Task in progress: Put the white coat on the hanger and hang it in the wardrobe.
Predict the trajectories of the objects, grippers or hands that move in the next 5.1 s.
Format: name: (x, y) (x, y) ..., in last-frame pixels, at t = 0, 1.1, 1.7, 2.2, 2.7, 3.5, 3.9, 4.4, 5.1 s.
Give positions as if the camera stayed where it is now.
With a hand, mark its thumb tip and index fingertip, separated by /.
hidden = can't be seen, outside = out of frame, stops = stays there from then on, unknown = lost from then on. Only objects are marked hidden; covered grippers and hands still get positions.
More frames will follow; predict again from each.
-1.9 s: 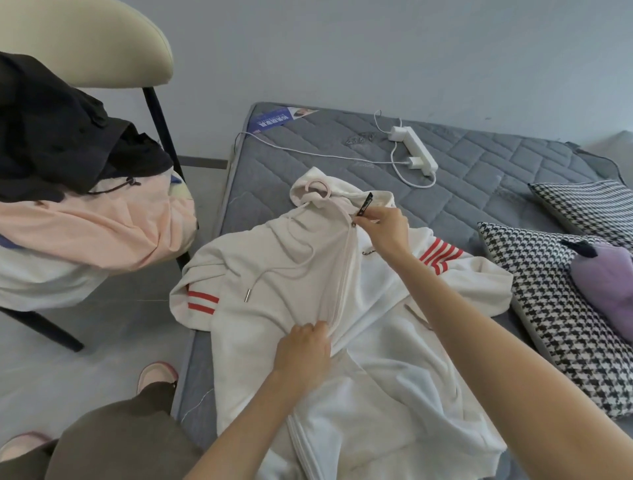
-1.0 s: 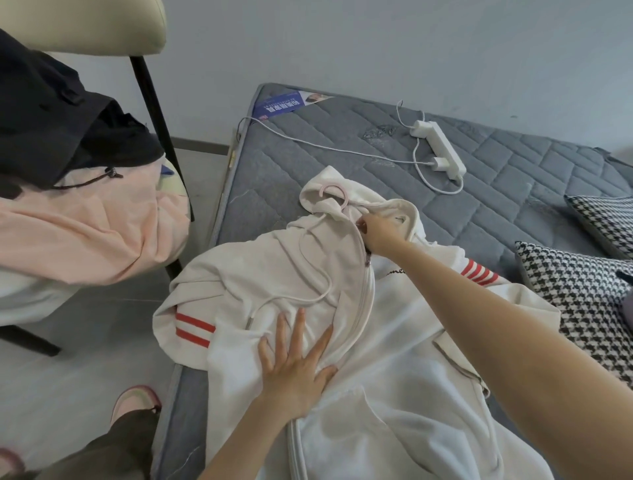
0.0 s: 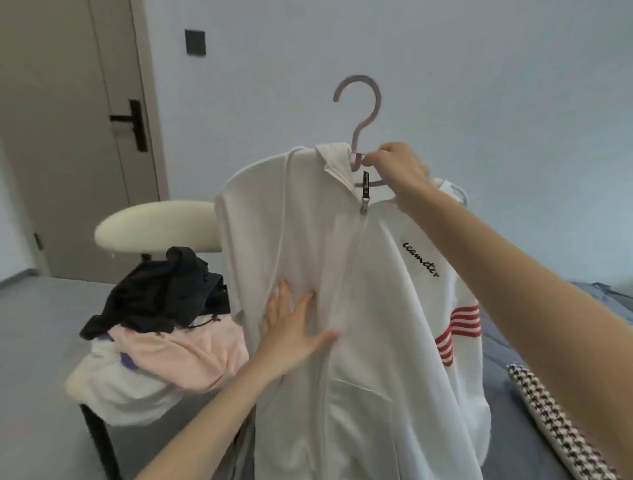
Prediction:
white zip hoodie with red stripes: (351, 332) outside outside outside outside outside outside outside outside
pale pink plastic hanger: (357, 161) outside outside outside outside (36, 197) outside outside outside
left hand: (338, 329)/(312, 285) outside outside outside outside outside outside outside outside
right hand: (364, 160)/(369, 170) outside outside outside outside/(13, 238) outside/(64, 197) outside/(29, 197) (75, 232)/(113, 209) outside

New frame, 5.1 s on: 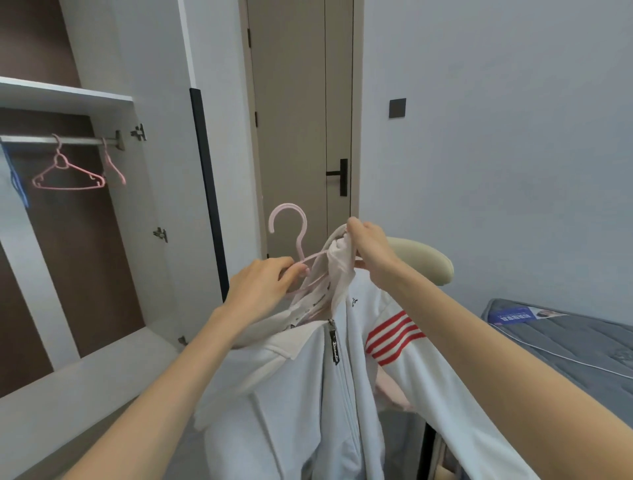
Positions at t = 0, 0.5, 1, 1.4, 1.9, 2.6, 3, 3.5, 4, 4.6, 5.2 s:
white zip hoodie with red stripes: (326, 391) (317, 398) (315, 399) (310, 393) (312, 395) (307, 401) (310, 412) (314, 399) (306, 396) (323, 408) (338, 376)
pale pink plastic hanger: (307, 265) (311, 276) (305, 276) (292, 263) (286, 253) (307, 266) (304, 282) (301, 265) (300, 263) (324, 274) (351, 239)
left hand: (302, 261)/(300, 284) (306, 267)/(303, 278) (296, 262)/(291, 273) (280, 252)/(277, 276) (272, 239)/(267, 263) (297, 249)/(287, 273) (295, 269)/(294, 286) (289, 253)/(296, 270) (289, 248)/(295, 264) (302, 261)/(295, 260) (245, 242)/(242, 247)
right hand: (346, 227)/(344, 234) (352, 234)/(353, 250) (362, 253)/(367, 258) (371, 230)/(369, 249) (368, 264)/(376, 269) (384, 226)/(383, 249) (371, 255)/(378, 255) (408, 250)/(416, 240) (408, 266)/(405, 260) (350, 261)/(342, 269) (385, 231)/(371, 236)

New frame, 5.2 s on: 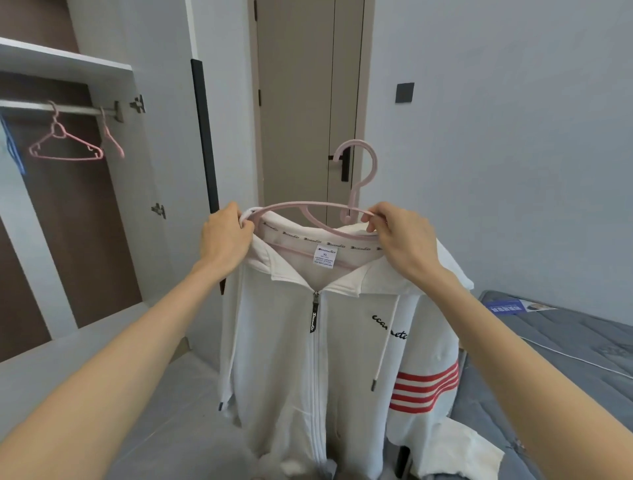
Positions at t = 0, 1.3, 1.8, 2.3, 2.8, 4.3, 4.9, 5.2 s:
white zip hoodie with red stripes: (326, 351) (327, 361) (297, 364) (288, 359) (287, 356) (296, 353) (279, 354) (261, 363)
pale pink plastic hanger: (346, 220) (327, 223) (290, 227) (264, 217) (271, 208) (287, 207) (263, 191) (255, 197)
left hand: (240, 218)/(237, 223) (292, 208)/(293, 218) (262, 212)/(265, 225) (234, 212)/(248, 212) (240, 201)/(249, 209) (252, 199)/(267, 200) (227, 180)/(240, 183) (216, 183)/(228, 185)
right hand: (381, 212)/(366, 218) (376, 218)/(397, 205) (380, 229)/(382, 224) (329, 182)/(322, 174) (326, 233)/(322, 229) (378, 191)/(369, 187) (346, 176)/(364, 191) (343, 194)/(333, 201)

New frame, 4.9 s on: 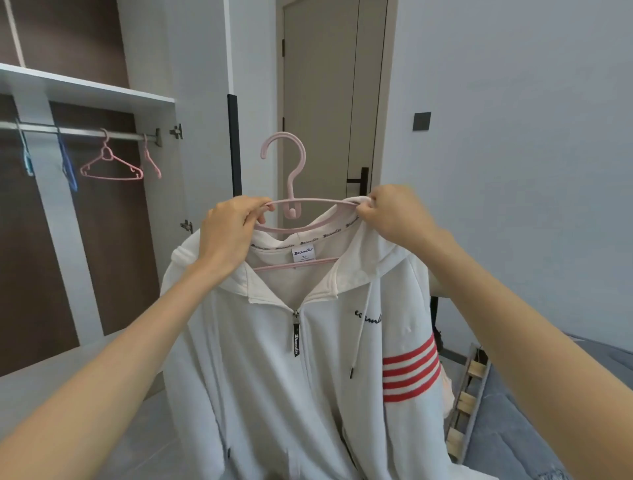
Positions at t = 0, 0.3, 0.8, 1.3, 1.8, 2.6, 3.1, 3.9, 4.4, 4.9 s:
white zip hoodie with red stripes: (302, 361) (285, 368) (280, 360) (275, 331) (229, 191) (179, 201) (185, 213) (172, 216) (164, 201) (159, 209)
pale pink plastic hanger: (293, 213) (285, 217) (276, 225) (262, 228) (214, 98) (159, 55) (146, 80) (142, 115) (140, 117) (131, 124)
left hand: (263, 203)/(273, 205) (253, 205)/(262, 207) (248, 212)/(258, 214) (238, 228)/(248, 223) (190, 91)/(197, 89) (119, 83)/(90, 71) (98, 92)/(95, 98) (165, 158)/(154, 167) (134, 145)/(135, 151) (114, 148)/(111, 155)
right hand: (367, 201)/(383, 215) (364, 217)/(354, 223) (338, 227)/(343, 226) (316, 219)/(310, 214) (246, 67)/(248, 70) (172, 50)/(181, 65) (151, 74)/(156, 85) (148, 113)/(146, 119) (144, 117)/(146, 119) (135, 124)/(136, 126)

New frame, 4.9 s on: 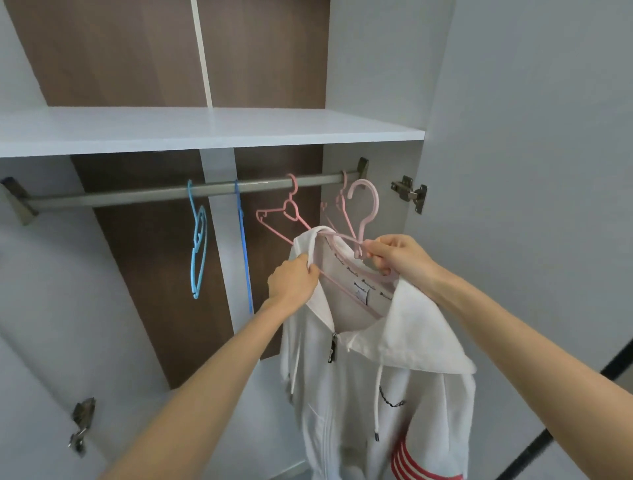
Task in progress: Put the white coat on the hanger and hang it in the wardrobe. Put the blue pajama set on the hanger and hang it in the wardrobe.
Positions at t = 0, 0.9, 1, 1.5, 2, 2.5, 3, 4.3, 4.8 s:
white zip hoodie with red stripes: (366, 376) (316, 328) (310, 323) (300, 316) (301, 319) (292, 329) stops
pale pink plastic hanger: (358, 251) (275, 209) (270, 207) (268, 209) (264, 211) (269, 208) (269, 208) hidden hidden
left hand: (311, 260)/(306, 272) (216, 188)/(217, 172) (214, 191)/(215, 174) (214, 191)/(221, 177) (215, 192)/(218, 172) (258, 199)/(264, 187) (273, 263)/(276, 250) unknown
right hand: (364, 243)/(369, 259) (278, 212)/(275, 222) (273, 212)/(267, 220) (274, 219)/(270, 223) (273, 216)/(277, 212) (309, 220)/(305, 215) (332, 279)/(325, 272) unknown

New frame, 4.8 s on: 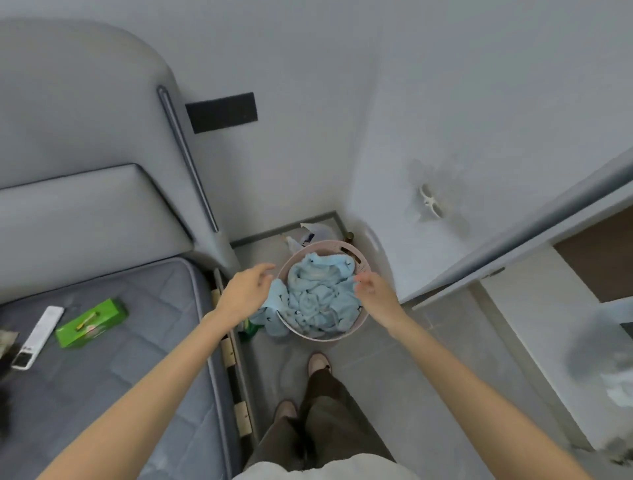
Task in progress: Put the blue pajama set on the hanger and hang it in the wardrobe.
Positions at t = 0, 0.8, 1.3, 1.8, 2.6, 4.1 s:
light blue fleece pajama top: (321, 292) (321, 292) (320, 294) (323, 278) (390, 204) outside
left hand: (270, 274)/(274, 265) (289, 247)/(291, 242) (297, 261)/(301, 249) (305, 244)/(307, 231) (402, 172)/(397, 149) outside
right hand: (359, 285)/(352, 279) (329, 261)/(326, 255) (319, 265)/(319, 257) (333, 244)/(329, 240) (501, 89)/(487, 79) outside

